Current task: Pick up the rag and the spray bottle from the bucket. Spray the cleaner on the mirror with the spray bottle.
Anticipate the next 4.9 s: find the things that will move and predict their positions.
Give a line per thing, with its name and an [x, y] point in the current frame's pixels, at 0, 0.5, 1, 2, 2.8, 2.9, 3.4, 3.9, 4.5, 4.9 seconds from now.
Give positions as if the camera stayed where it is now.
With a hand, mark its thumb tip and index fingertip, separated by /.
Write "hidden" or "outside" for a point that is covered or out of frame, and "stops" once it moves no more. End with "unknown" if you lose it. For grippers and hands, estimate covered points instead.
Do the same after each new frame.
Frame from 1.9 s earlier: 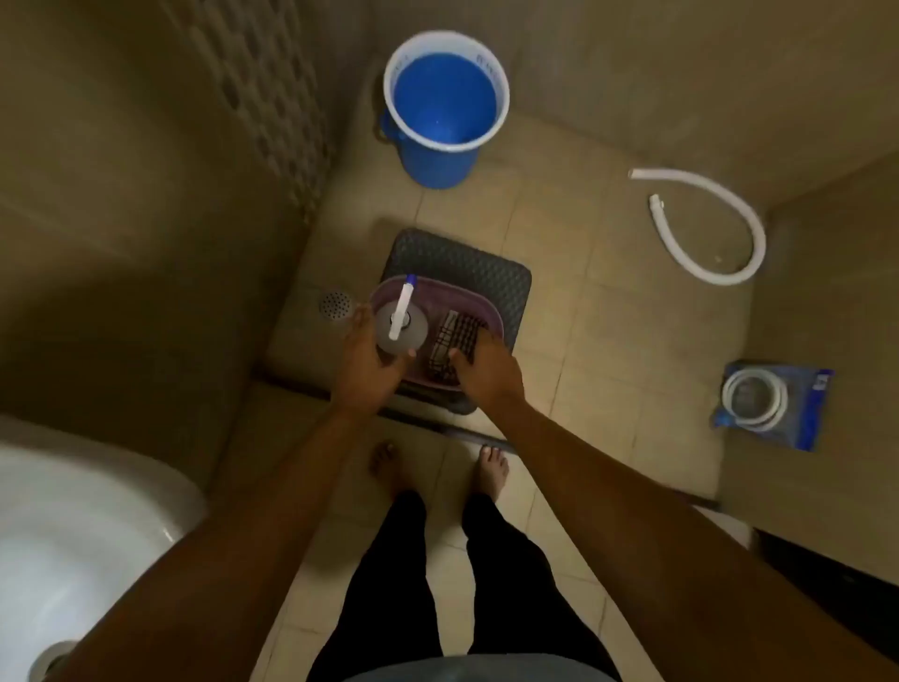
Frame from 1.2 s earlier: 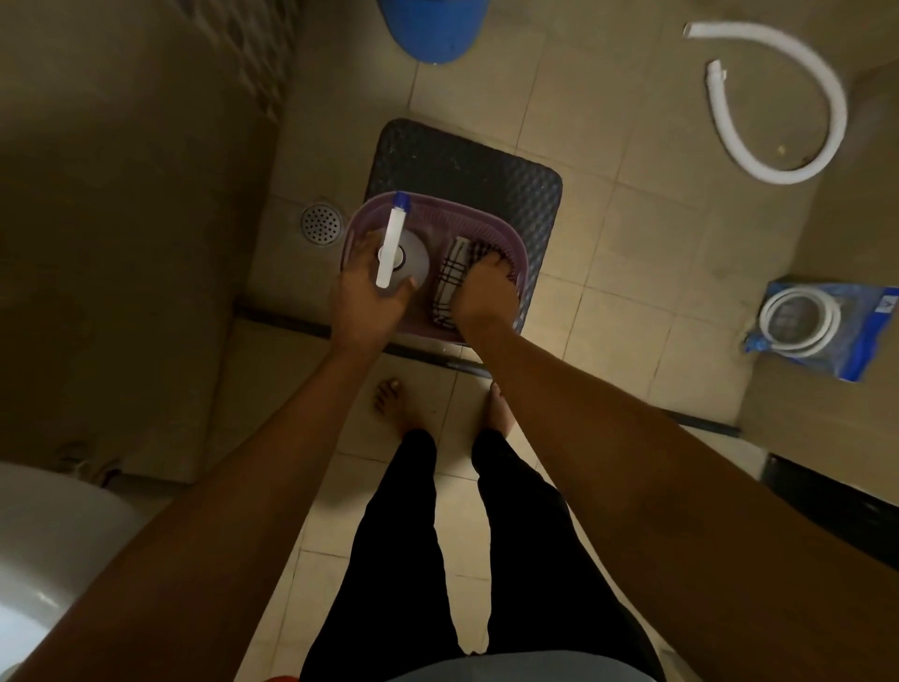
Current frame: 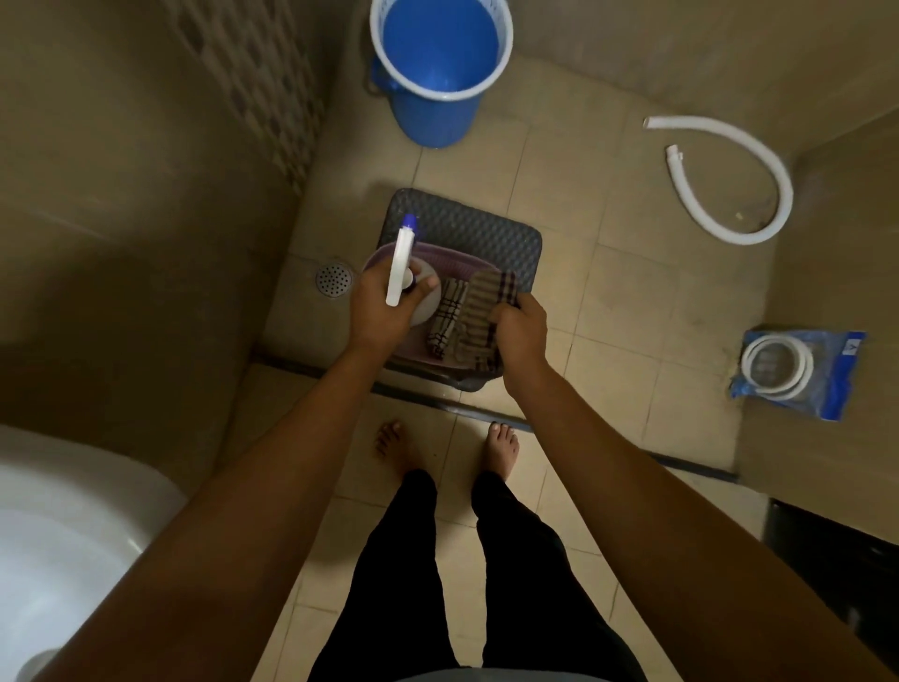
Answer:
white spray bottle with blue nozzle: [410, 283] [385, 241] [305, 205] hidden hidden hidden hidden hidden hidden hidden
purple and beige checkered rag: [485, 318] [520, 255] [537, 102] hidden hidden hidden hidden hidden hidden hidden
left hand: [434, 283]/[413, 273] [419, 187]/[382, 215] outside/[287, 177] unknown
right hand: [497, 318]/[486, 304] [552, 271]/[502, 232] outside unknown

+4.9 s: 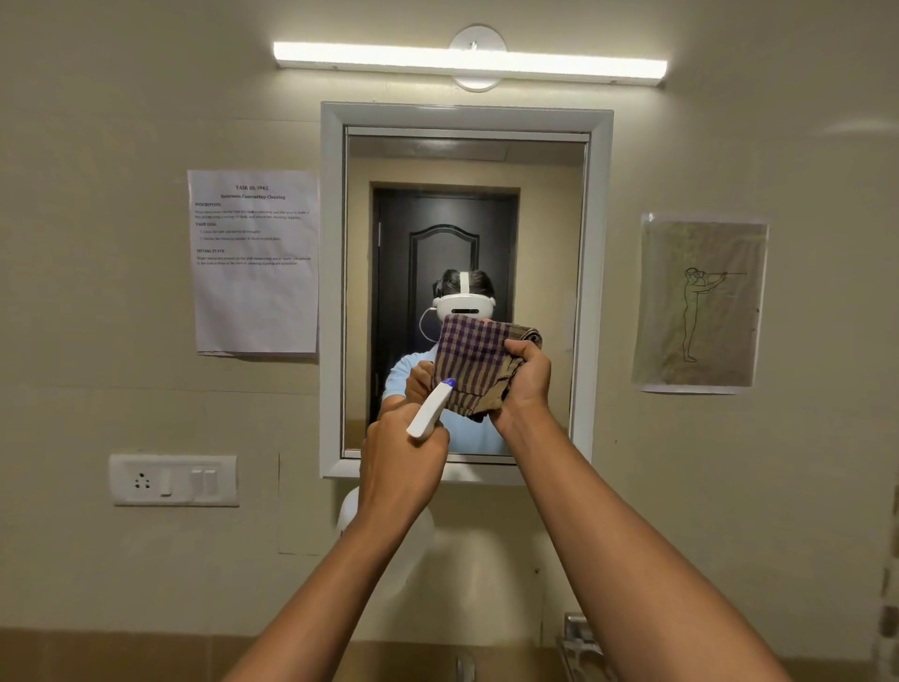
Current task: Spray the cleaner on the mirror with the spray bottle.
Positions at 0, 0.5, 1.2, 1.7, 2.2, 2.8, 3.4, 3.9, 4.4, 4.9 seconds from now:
white spray bottle with blue nozzle: [399, 492] [400, 490] [360, 399] [343, 344] [405, 327] [512, 372] [351, 415] [392, 480] [517, 514] [357, 555]
purple and beige checkered rag: [482, 364] [477, 371] [495, 364] [496, 330] [527, 334] [593, 353] [522, 367] [542, 394] [611, 417] [574, 435]
left hand: [444, 424]/[443, 436] [438, 418]/[434, 414] [385, 322]/[391, 322] [359, 271]/[355, 266] [428, 257]/[430, 255] [532, 296]/[536, 291] [367, 343]/[371, 348] [411, 408]/[419, 416] [540, 442]/[547, 453] [373, 478]/[380, 501]
right hand: [500, 347]/[487, 342] [497, 353]/[484, 350] [492, 350]/[495, 342] [495, 320]/[498, 305] [530, 325]/[532, 308] [596, 343]/[595, 330] [522, 357]/[523, 338] [543, 384]/[542, 368] [612, 406]/[608, 391] [574, 425]/[570, 410]

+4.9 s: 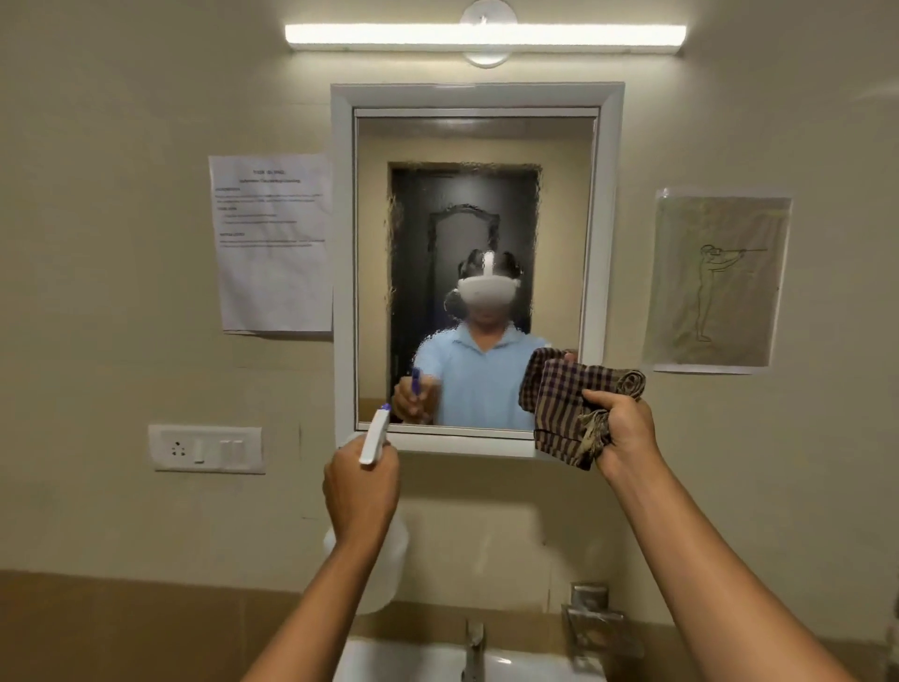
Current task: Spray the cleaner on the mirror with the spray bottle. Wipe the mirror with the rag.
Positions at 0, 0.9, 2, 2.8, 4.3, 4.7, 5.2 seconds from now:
white spray bottle with blue nozzle: [368, 515] [465, 544] outside outside outside outside outside
purple and beige checkered rag: [579, 411] [649, 483] outside outside outside outside outside
left hand: [383, 446]/[389, 467] [486, 480]/[486, 503] [871, 641]/[873, 653] outside outside outside outside
right hand: [579, 400]/[575, 387] [647, 470]/[652, 449] outside outside outside outside outside

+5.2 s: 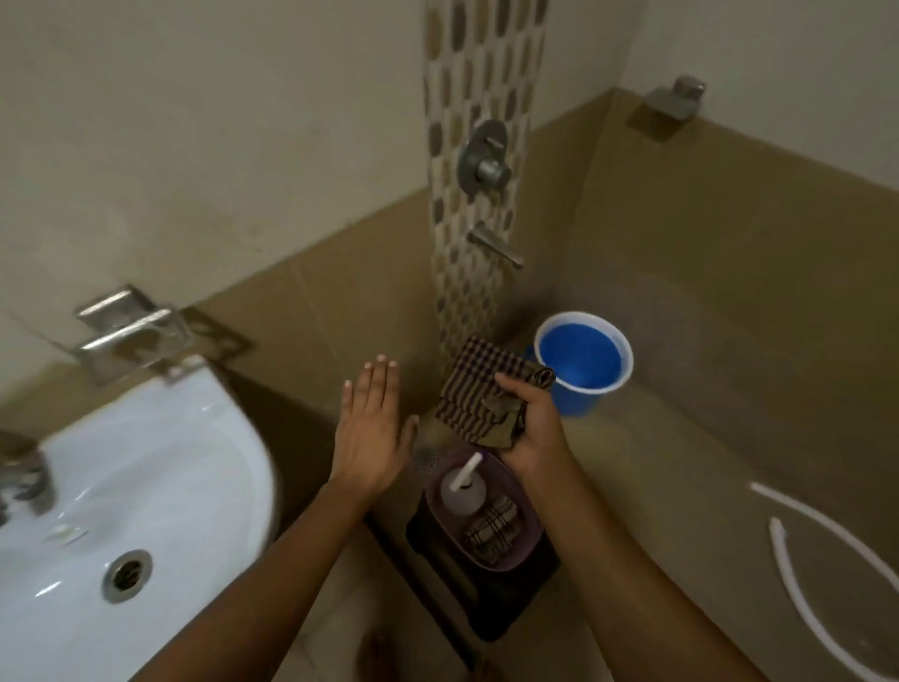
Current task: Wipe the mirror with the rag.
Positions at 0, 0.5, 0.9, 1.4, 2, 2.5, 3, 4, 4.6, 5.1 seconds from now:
purple and beige checkered rag: [487, 391] [240, 366] outside hidden hidden hidden hidden hidden hidden hidden
left hand: [413, 415]/[389, 366] [120, 419]/[45, 359] outside unknown
right hand: [492, 382]/[478, 368] [224, 364]/[223, 345] outside unknown

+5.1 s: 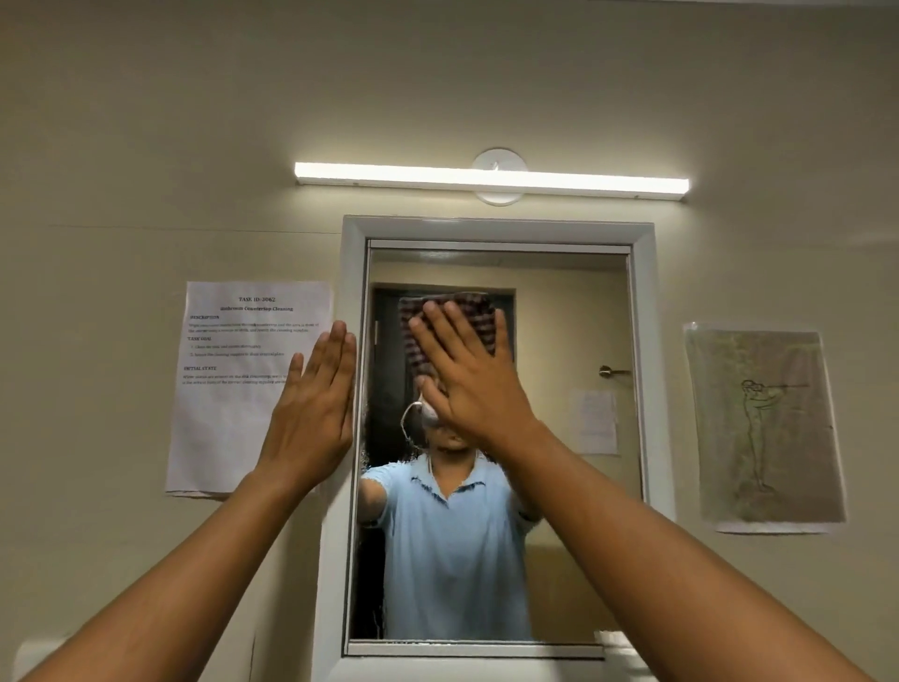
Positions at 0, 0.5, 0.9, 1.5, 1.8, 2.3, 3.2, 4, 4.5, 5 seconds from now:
purple and beige checkered rag: [448, 340] [596, 327] [588, 404] [406, 339] [398, 408] [509, 388] [547, 441] [397, 484] [537, 449] [604, 508]
left hand: [347, 399]/[346, 335] [343, 400]/[345, 337] [339, 405]/[341, 342] [340, 414]/[341, 356] [344, 438]/[340, 379] [339, 442]/[340, 382] [335, 474]/[338, 405] [340, 503]/[338, 441] [351, 516]/[342, 448] [331, 530]/[335, 456]
right hand: [423, 375]/[421, 319] [556, 350]/[576, 298] [547, 424]/[575, 375] [363, 368]/[383, 312] [361, 447]/[374, 385] [478, 423]/[487, 366] [501, 463]/[535, 412] [362, 524]/[374, 460] [506, 487]/[521, 425] [561, 535]/[594, 481]

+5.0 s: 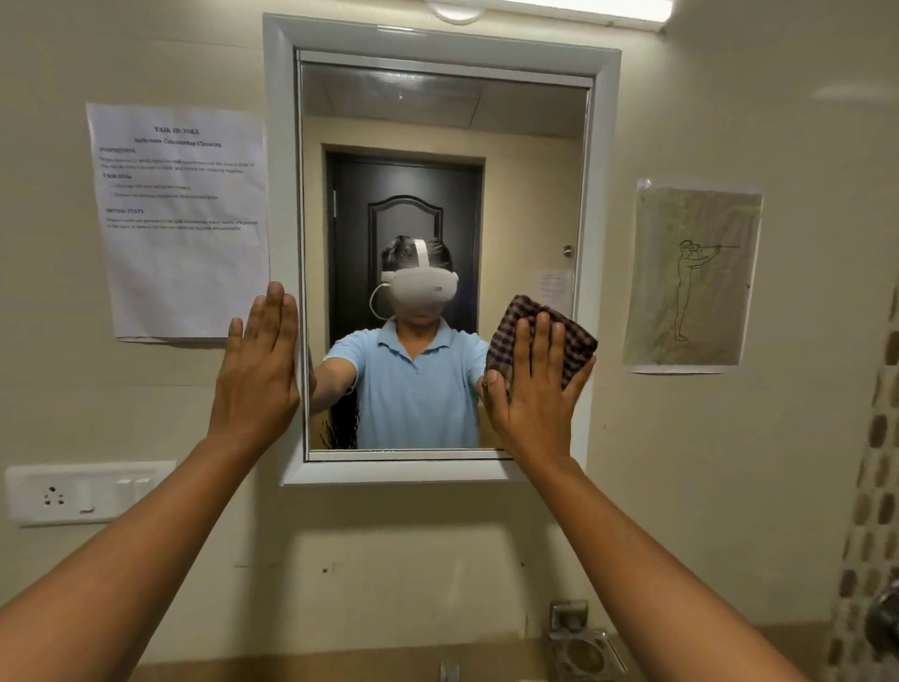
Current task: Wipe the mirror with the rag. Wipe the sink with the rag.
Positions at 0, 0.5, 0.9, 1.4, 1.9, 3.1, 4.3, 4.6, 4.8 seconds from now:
purple and beige checkered rag: [539, 346] [419, 322] [344, 350] [383, 405] [541, 377] [388, 500] outside outside outside
left hand: [289, 363]/[286, 296] [288, 378]/[284, 320] [288, 391]/[286, 331] [283, 401]/[285, 338] [294, 409]/[290, 347] [301, 456]/[299, 392] outside outside outside
right hand: [500, 368]/[533, 323] [372, 346]/[406, 296] [302, 388]/[326, 331] [357, 444]/[362, 390] [504, 407]/[525, 356] [384, 534]/[363, 487] outside outside outside

